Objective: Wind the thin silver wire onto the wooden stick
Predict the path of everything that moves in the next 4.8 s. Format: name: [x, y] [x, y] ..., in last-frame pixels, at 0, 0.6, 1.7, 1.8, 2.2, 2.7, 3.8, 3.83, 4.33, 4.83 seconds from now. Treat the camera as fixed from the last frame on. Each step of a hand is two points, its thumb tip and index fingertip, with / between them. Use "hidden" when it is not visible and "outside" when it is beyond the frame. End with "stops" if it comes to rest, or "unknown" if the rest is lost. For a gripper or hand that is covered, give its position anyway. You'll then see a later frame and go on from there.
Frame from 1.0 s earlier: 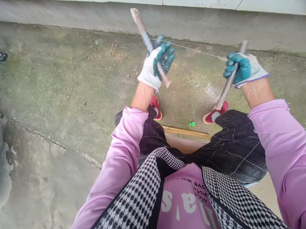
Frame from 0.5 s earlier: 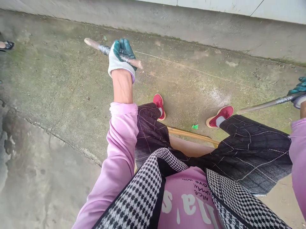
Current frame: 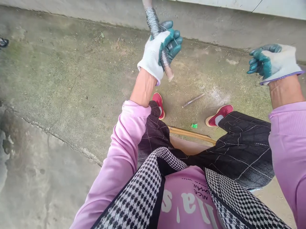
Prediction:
wooden stick with silver wire coil: [158, 37] [199, 37] [203, 83] [198, 72] [195, 92] [194, 77] [199, 92] [202, 91] [196, 77] [212, 68]
thin grey-brown spool stick: [193, 101] [193, 101] [193, 101] [193, 101] [193, 101] [199, 104] [207, 98] [208, 98] [199, 100] [207, 96]
thin silver wire: [210, 46] [219, 42] hidden hidden hidden hidden hidden hidden hidden hidden
left hand: [167, 37]/[168, 17] [209, 52]/[212, 42] [195, 89]/[199, 89] [190, 81]/[193, 79] [187, 94]/[190, 95] [189, 83]/[189, 79] [190, 92]/[194, 93] [191, 93]/[196, 94] [189, 79]/[191, 78] [197, 83]/[205, 78]
right hand: [244, 57]/[247, 54] [217, 58]/[222, 53] [212, 84]/[211, 87] [204, 90]/[204, 93] [214, 81]/[209, 85] [201, 89]/[200, 93] [217, 77]/[215, 81] [218, 76]/[216, 80] [205, 86]/[204, 90] [214, 78]/[212, 77]

